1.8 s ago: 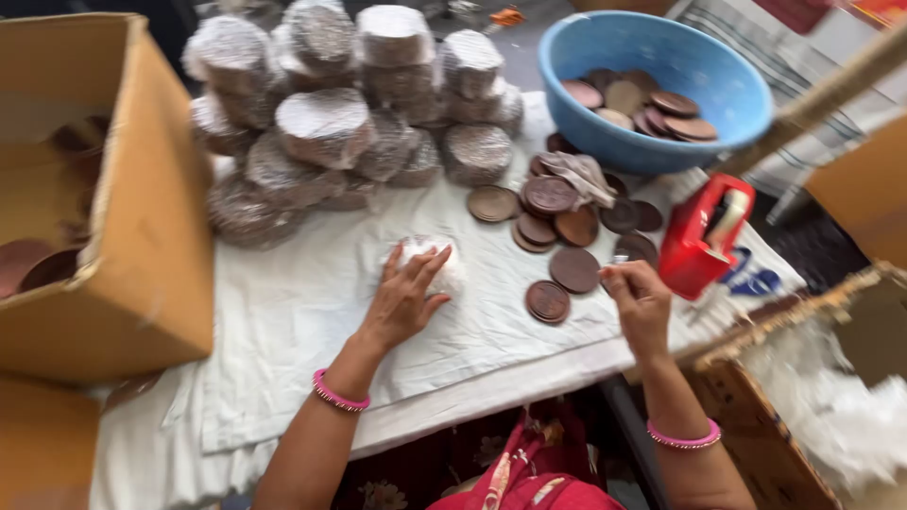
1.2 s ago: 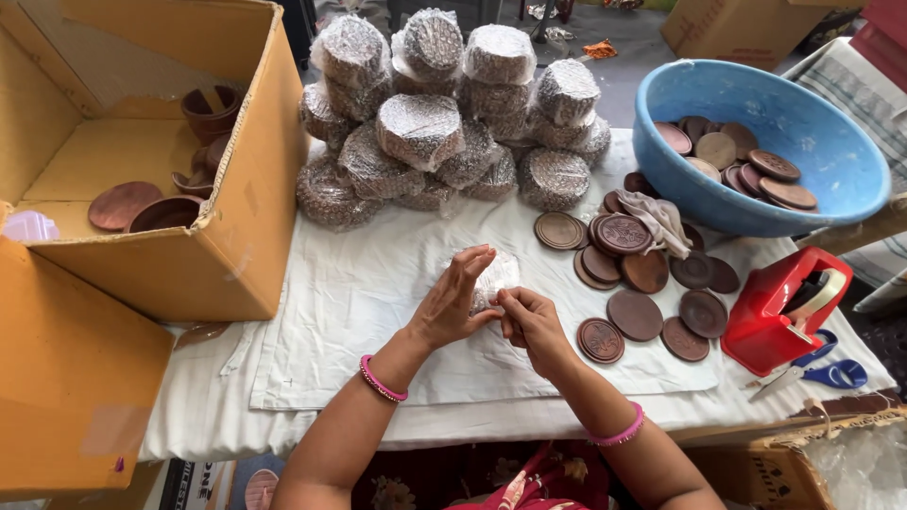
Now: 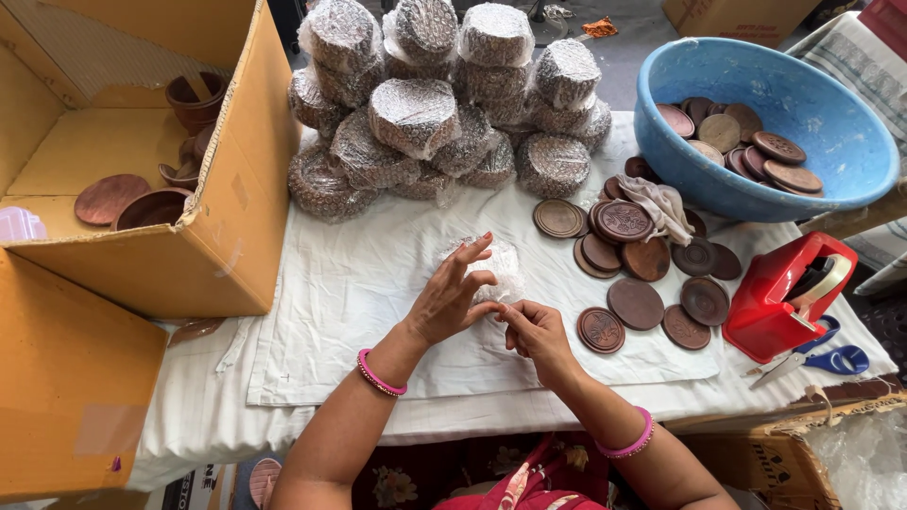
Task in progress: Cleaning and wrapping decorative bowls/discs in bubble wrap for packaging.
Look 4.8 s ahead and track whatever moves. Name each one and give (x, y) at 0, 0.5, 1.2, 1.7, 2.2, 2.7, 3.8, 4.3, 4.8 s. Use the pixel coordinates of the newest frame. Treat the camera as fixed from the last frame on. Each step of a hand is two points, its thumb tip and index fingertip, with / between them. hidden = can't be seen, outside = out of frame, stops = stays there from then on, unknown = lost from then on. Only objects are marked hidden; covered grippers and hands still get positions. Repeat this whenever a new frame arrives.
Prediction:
bubble-wrapped round bundle: (486, 269) (487, 266) (485, 266) (486, 267) (490, 267) (484, 264) (484, 248) (469, 239) (468, 233)
left hand: (500, 309)/(490, 279) (497, 305)/(490, 288) (496, 307)/(498, 284) (497, 311)/(497, 286) (501, 307)/(501, 286) (498, 312)/(500, 289) (491, 278)/(490, 250) (473, 249)/(469, 225) (470, 261)/(465, 209)
right hand: (506, 305)/(498, 319) (506, 305)/(498, 320) (502, 313)/(495, 330) (500, 321)/(497, 340) (501, 323)/(493, 335) (524, 288)/(518, 302) (497, 272)/(492, 204) (484, 289)/(477, 217) (475, 263)/(471, 237)

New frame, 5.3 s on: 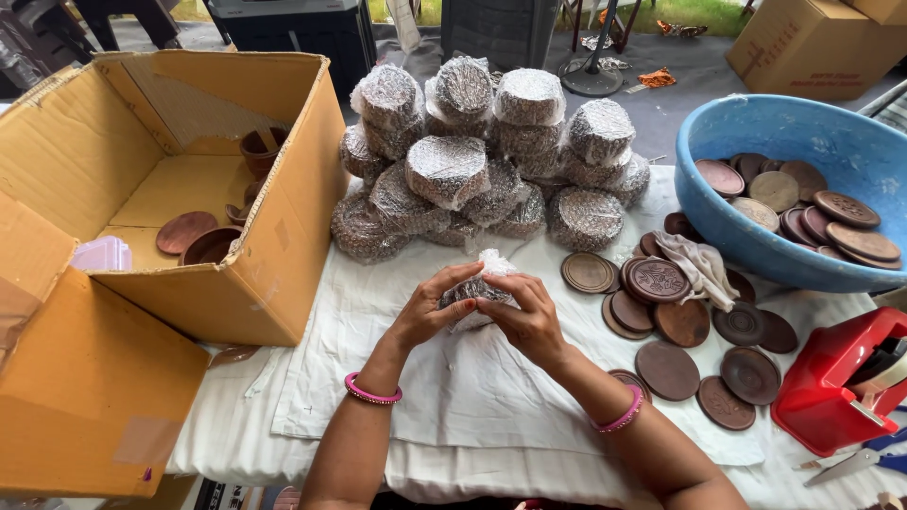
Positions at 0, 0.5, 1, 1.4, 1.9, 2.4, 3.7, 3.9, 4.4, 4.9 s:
bubble-wrapped round bundle: (478, 288) (483, 290) (495, 291) (479, 311) (437, 297) (419, 287) (482, 243) (563, 186) (539, 184) (554, 290)
left hand: (475, 304)/(480, 265) (458, 302)/(464, 260) (482, 309)/(465, 250) (443, 271)/(430, 241) (420, 253)/(425, 249) (427, 246)/(433, 248) (418, 258)/(452, 241) (418, 253)/(451, 241) (421, 251)/(460, 250) (423, 229)/(433, 209)
right hand: (485, 314)/(478, 299) (472, 338)/(473, 310) (482, 325)/(498, 299) (469, 352)/(502, 280) (528, 248)/(553, 199) (517, 232)/(541, 143) (571, 211)/(545, 205) (625, 156)/(619, 171) (565, 174)/(595, 154) (477, 266)/(471, 242)

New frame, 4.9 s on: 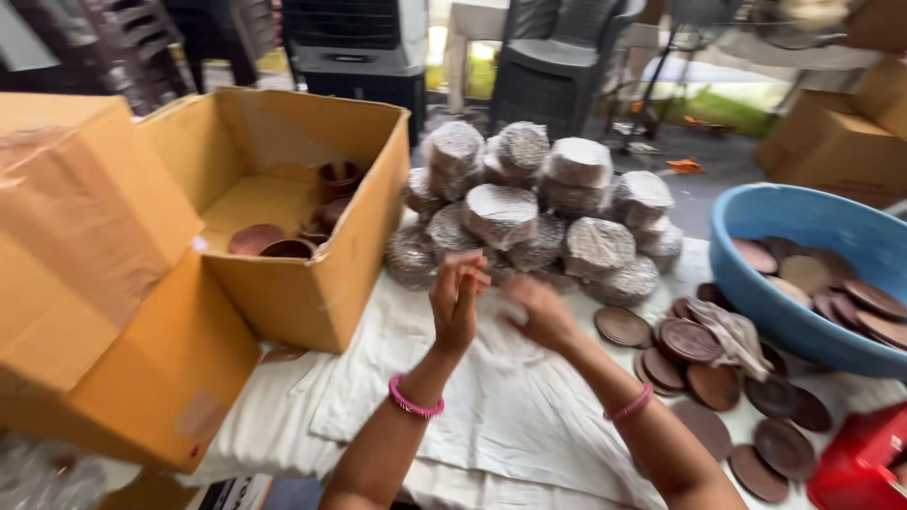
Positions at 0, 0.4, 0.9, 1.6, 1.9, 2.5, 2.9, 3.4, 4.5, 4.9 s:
brown wooden bowl: hidden hidden hidden (301, 174) (351, 134) (501, 319) (499, 307) (517, 359) (514, 313) (538, 349)
off-white wiping cloth: (731, 334) (731, 334) (731, 334) (731, 334) (731, 334) (652, 303) (616, 312) (569, 386) (581, 354) (587, 395)
left hand: (468, 272)/(476, 257) (282, 184)/(277, 159) (287, 262)/(298, 219) (282, 170)/(282, 147) (317, 99)/(335, 98) (518, 352)/(497, 329) (512, 332)/(501, 328) (519, 321)/(535, 328) (494, 296)/(511, 290) (548, 321)/(554, 322)
right hand: (500, 315)/(496, 293) (426, 421)/(421, 403) (423, 448)/(417, 424) (434, 422)/(431, 404) (448, 378)/(443, 360) (622, 293)/(642, 289) (596, 308)/(609, 298) (537, 343)/(545, 333) (534, 331)/(533, 308) (572, 308)/(564, 311)

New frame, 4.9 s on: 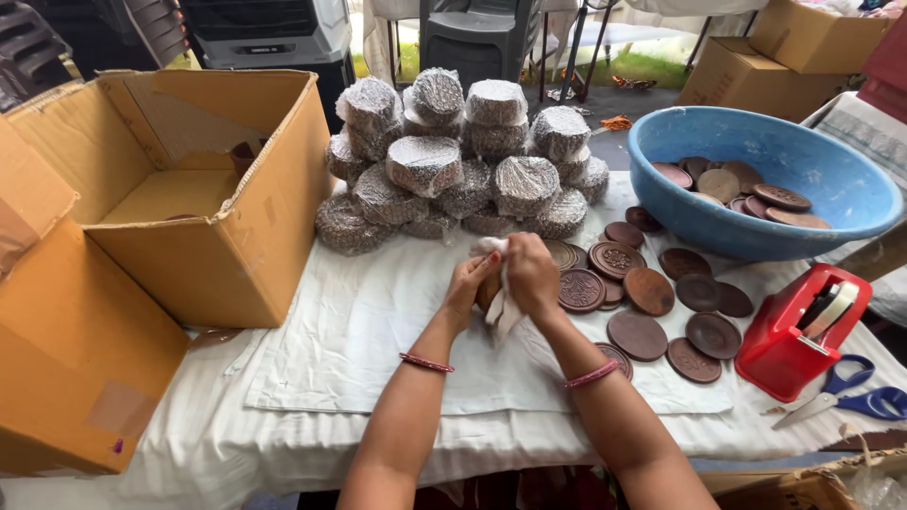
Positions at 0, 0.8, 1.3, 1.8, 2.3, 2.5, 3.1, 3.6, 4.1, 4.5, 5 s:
brown wooden bowl: (489, 285) (501, 279) (497, 286) hidden hidden hidden hidden hidden (480, 253) (472, 246) (474, 248)
off-white wiping cloth: (502, 283) (507, 284) (507, 278) (496, 255) (473, 253) (491, 255) (487, 250) (484, 251) (506, 273) (464, 259) (492, 256)
left hand: (493, 253)/(504, 258) (526, 275)/(520, 262) (479, 258)/(509, 256) (474, 261)/(505, 257) (444, 246)/(487, 235) (459, 262)/(492, 247) (450, 250)/(492, 237) (458, 251)/(494, 239) (442, 243)/(472, 229) (419, 244)/(463, 232) (497, 270)/(501, 265)
right hand: (514, 237)/(510, 243) (528, 232)/(536, 241) (513, 250)/(512, 238) (485, 257)/(495, 236) (475, 270)/(479, 245) (482, 261)/(486, 238) (474, 278)/(478, 251) (474, 272)/(487, 243) (519, 245)/(507, 226) (462, 285)/(465, 248) (500, 254)/(499, 239)

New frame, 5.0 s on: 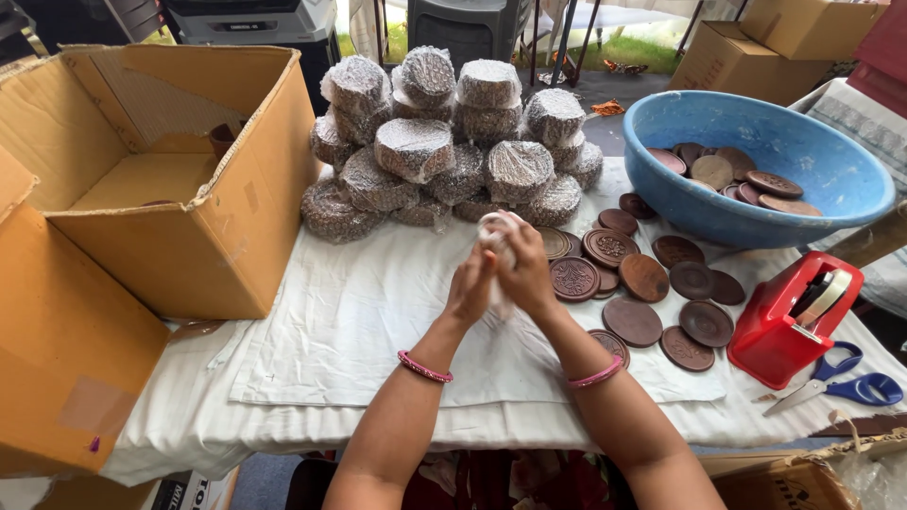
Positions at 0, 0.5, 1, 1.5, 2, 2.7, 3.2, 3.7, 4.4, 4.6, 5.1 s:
brown wooden bowl: (473, 235) (475, 237) (494, 259) (481, 265) (464, 234) (488, 251) (486, 265) (465, 226) (482, 261) stops
off-white wiping cloth: (497, 244) (499, 253) (511, 246) (503, 251) (470, 241) (510, 244) (504, 252) (482, 243) (498, 256) (505, 253) (505, 254)
left hand: (497, 258)/(500, 252) (441, 228)/(465, 219) (499, 257)/(503, 252) (472, 247)/(487, 255) (415, 223)/(467, 214) (495, 259)/(491, 251) (484, 255)/(485, 265) (409, 226)/(459, 211) (481, 255)/(490, 256) (465, 252)/(481, 259) (448, 232)/(477, 258)
right hand: (500, 241)/(499, 225) (508, 234)/(509, 218) (508, 237)/(510, 213) (500, 242)/(499, 219) (457, 272)/(470, 226) (503, 241)/(522, 207) (500, 242)/(494, 233) (460, 268)/(488, 215) (478, 258)/(486, 226) (500, 239)/(495, 221) (489, 253)/(500, 222)

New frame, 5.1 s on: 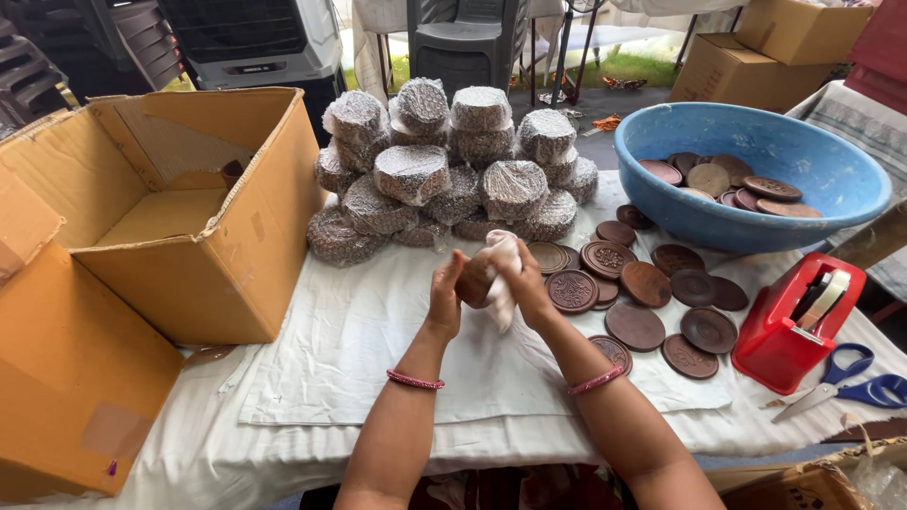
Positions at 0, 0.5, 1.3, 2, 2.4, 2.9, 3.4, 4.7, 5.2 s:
brown wooden bowl: (476, 279) (487, 270) (505, 257) (477, 278) (471, 274) (462, 271) (463, 271) (468, 273) (467, 284)
off-white wiping cloth: (502, 269) (476, 267) (544, 271) (513, 267) (496, 260) (458, 266) (467, 264) (476, 287) (466, 295)
left hand: (445, 251)/(476, 275) (440, 257)/(481, 253) (519, 285)/(507, 269) (442, 255)/(462, 253) (468, 256)/(461, 248) (427, 249)/(457, 237) (424, 247)/(464, 234) (451, 260)/(453, 232) (448, 253)/(478, 243)
right hand: (485, 269)/(495, 239) (463, 296)/(460, 257) (547, 241)/(502, 253) (510, 259)/(499, 249) (492, 257)/(493, 250) (458, 291)/(458, 271) (449, 307)/(468, 275) (471, 277)/(464, 286) (463, 298)/(474, 301)

